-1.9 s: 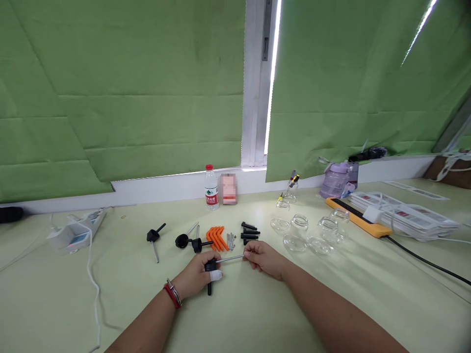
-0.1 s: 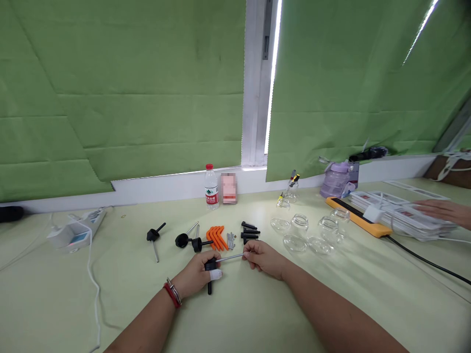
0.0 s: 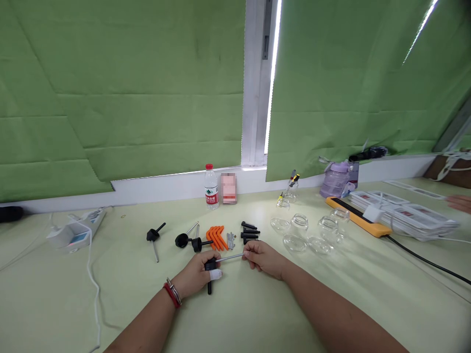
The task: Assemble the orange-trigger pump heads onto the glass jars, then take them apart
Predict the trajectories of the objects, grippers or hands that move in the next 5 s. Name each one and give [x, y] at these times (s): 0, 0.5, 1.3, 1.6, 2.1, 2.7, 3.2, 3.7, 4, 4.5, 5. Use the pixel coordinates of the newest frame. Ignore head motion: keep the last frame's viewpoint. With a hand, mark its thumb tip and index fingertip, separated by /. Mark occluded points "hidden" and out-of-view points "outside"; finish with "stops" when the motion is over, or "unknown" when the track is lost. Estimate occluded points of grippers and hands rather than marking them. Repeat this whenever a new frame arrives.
black pump head with metal rod: [211, 266] [211, 266] [211, 266] [211, 265] [211, 265] [211, 265] [211, 264] [158, 240] [165, 240] [167, 242] [169, 239]
black pump head with metal rod: [153, 235] [153, 235] [153, 235] [153, 235] [153, 235] [153, 235] [153, 235] [153, 235] [153, 235] [153, 235] [140, 243]
left hand: [222, 272]/[221, 268] [223, 273]/[221, 268] [223, 273]/[219, 266] [223, 273]/[219, 266] [222, 273]/[219, 266] [221, 273]/[220, 265] [221, 272]/[221, 266] [167, 235]/[158, 236] [172, 239]/[167, 234] [162, 240]/[162, 235] [164, 237]/[163, 244]
right hand: [245, 253]/[246, 259] [243, 253]/[245, 255] [243, 254]/[244, 255] [243, 254]/[245, 259] [243, 253]/[244, 256] [244, 253]/[246, 260] [244, 252]/[245, 260] [244, 251]/[244, 260] [243, 252]/[244, 259] [243, 255]/[244, 258] [246, 253]/[239, 246]

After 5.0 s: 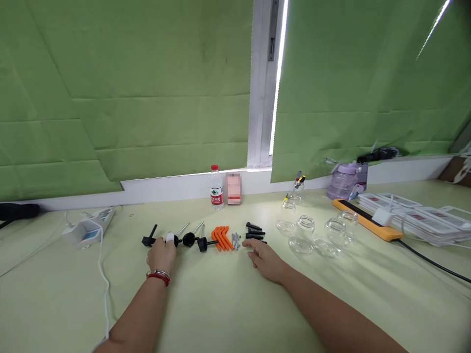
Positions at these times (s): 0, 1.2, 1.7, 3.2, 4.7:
black pump head with metal rod: [149, 241] [142, 256] [173, 268] hidden [219, 263]
left hand: [171, 236]/[170, 242] [170, 260]/[174, 256] [196, 280]/[200, 283] unknown
right hand: [251, 253]/[244, 247] [249, 254]/[239, 235] [250, 255]/[243, 245] [253, 253]/[253, 255] [250, 249]/[251, 250]

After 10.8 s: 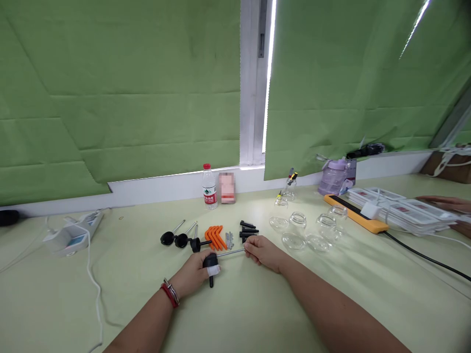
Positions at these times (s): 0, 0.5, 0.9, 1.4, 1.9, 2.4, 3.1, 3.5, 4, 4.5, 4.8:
right hand: [244, 244]/[248, 253] [243, 243]/[249, 256] [245, 246]/[249, 254] [246, 250]/[248, 252] [246, 252]/[248, 249] [246, 250]/[247, 250] [246, 253]/[247, 249] [246, 254]/[247, 251] [244, 245]/[249, 257] stops

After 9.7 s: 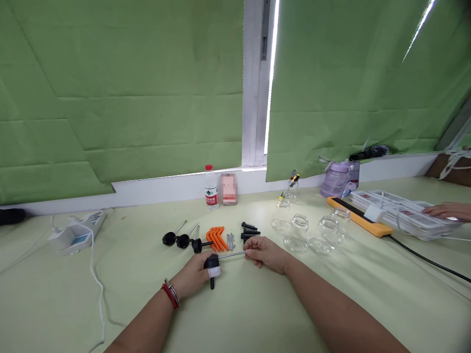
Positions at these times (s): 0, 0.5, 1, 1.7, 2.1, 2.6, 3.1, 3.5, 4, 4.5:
black pump head with metal rod: [213, 263] [213, 263] [213, 263] [212, 263] [212, 263] [214, 269] [214, 270] [214, 269] [162, 238] [153, 246]
left hand: [222, 268]/[220, 265] [222, 268]/[221, 265] [222, 268]/[221, 264] [222, 268]/[222, 264] [222, 268]/[222, 263] [223, 276]/[223, 267] [223, 280]/[224, 267] [222, 279]/[222, 268] [170, 234]/[163, 231] [159, 243]/[152, 242]
right hand: [247, 251]/[246, 252] [246, 249]/[249, 257] [246, 249]/[247, 256] [246, 253]/[248, 257] [246, 254]/[247, 260] [248, 260]/[250, 263] [250, 266]/[249, 265] [249, 265]/[250, 264] [247, 258]/[252, 262] [248, 258]/[251, 262]

